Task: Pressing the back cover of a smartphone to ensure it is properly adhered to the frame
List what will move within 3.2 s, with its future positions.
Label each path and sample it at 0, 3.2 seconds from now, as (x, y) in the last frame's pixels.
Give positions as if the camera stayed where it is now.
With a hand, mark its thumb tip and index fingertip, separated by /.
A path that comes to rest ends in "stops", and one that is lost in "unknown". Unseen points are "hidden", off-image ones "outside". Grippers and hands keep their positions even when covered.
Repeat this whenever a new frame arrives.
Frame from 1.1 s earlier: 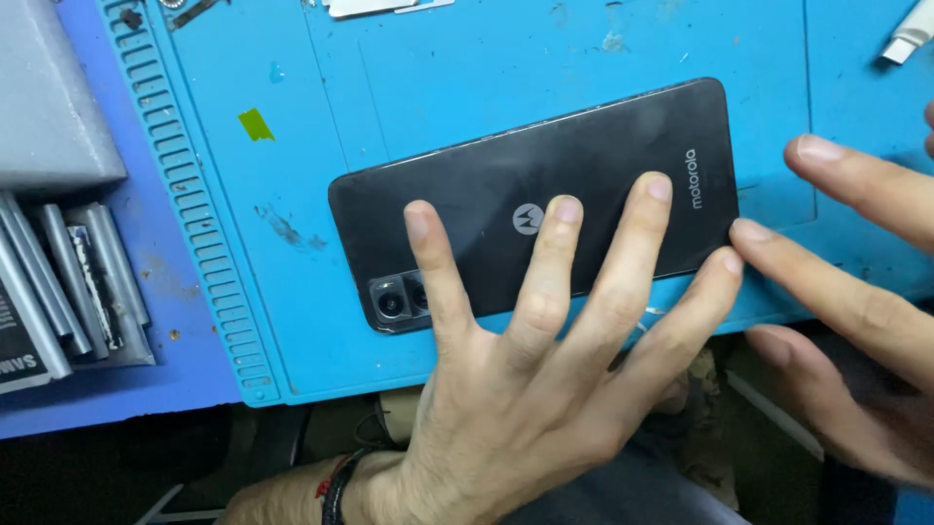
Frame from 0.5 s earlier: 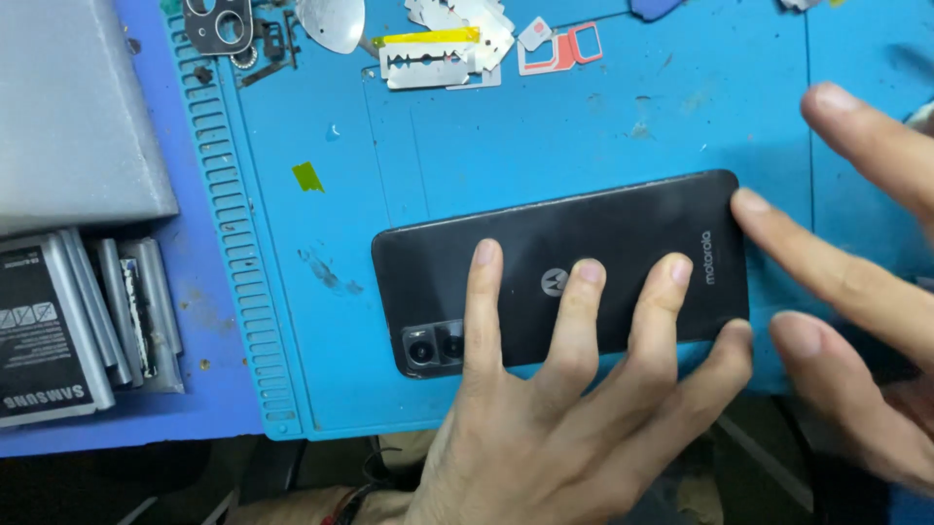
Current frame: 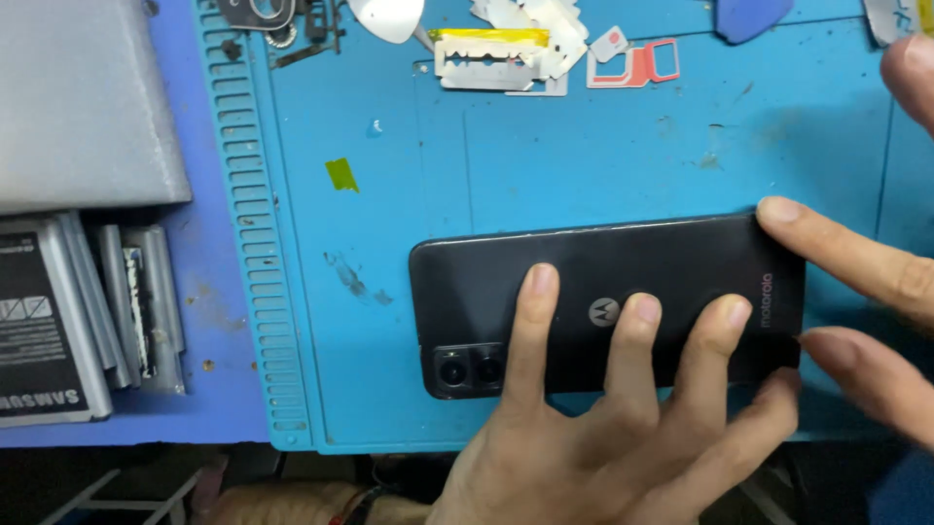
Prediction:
black Motorola smartphone: (609, 306) (607, 325)
left hand: (752, 395)/(768, 369) (738, 402)/(723, 416)
right hand: (797, 240)/(753, 135) (826, 391)/(810, 219)

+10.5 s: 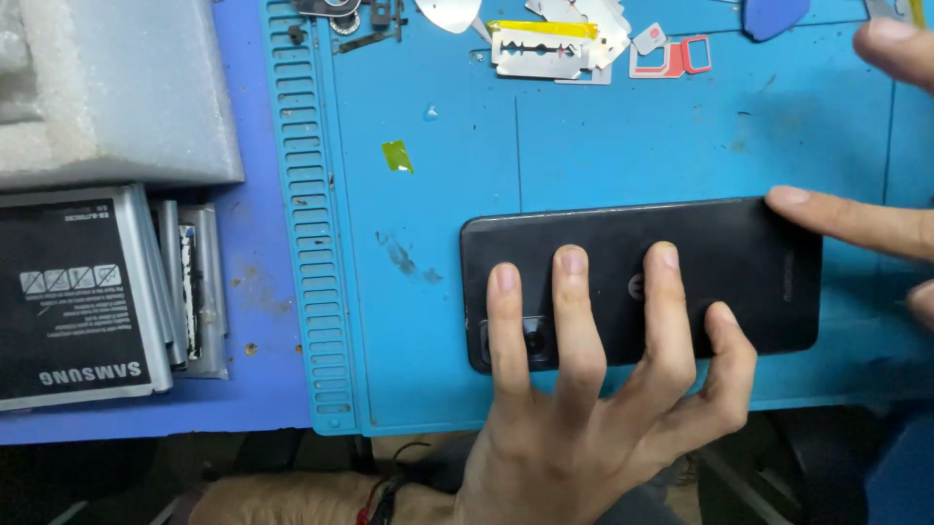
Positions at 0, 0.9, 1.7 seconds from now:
black Motorola smartphone: (642, 284) (658, 289) (661, 297)
left hand: (705, 321)/(716, 309) (718, 356)/(740, 339) (715, 354)/(791, 304)

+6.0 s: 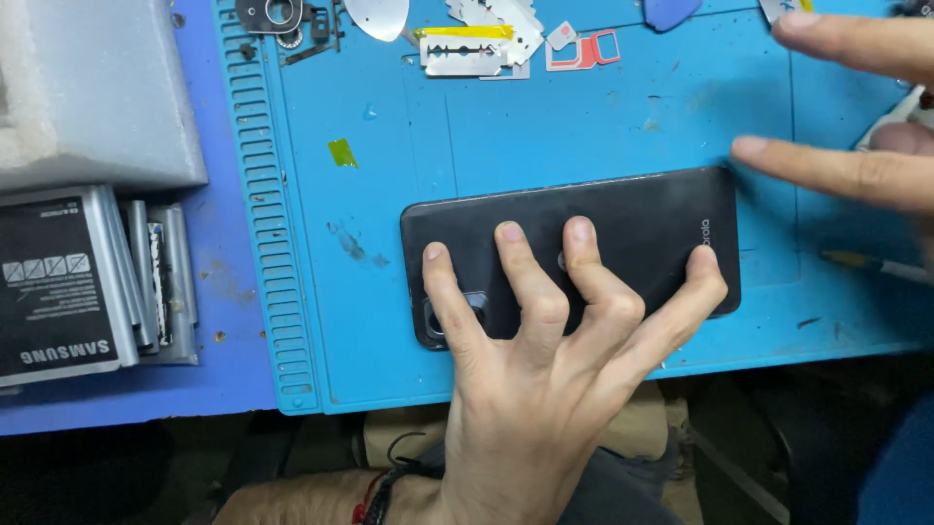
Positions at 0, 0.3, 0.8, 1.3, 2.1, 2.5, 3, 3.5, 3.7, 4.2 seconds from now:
black Motorola smartphone: (571, 257) (578, 252) (589, 254) (598, 254) (605, 251) (603, 249) (598, 248) (630, 264) (631, 261) (583, 244)
left hand: (595, 258)/(691, 240) (613, 285)/(710, 240) (598, 277)/(726, 241) (614, 281)/(729, 243) (635, 283)/(716, 248) (644, 283)/(718, 250) (638, 284)/(717, 245) (578, 455)/(669, 265) (557, 450)/(647, 271) (491, 432)/(597, 245)
right hand: (888, 123)/(746, 117) (739, 151)/(623, 157) (887, 281)/(761, 233) (888, 324)/(785, 266) (851, 277)/(765, 215) (856, 315)/(776, 252) (892, 337)/(784, 287) (768, 325)/(786, 227) (726, 322)/(768, 243) (692, 207)/(681, 144)

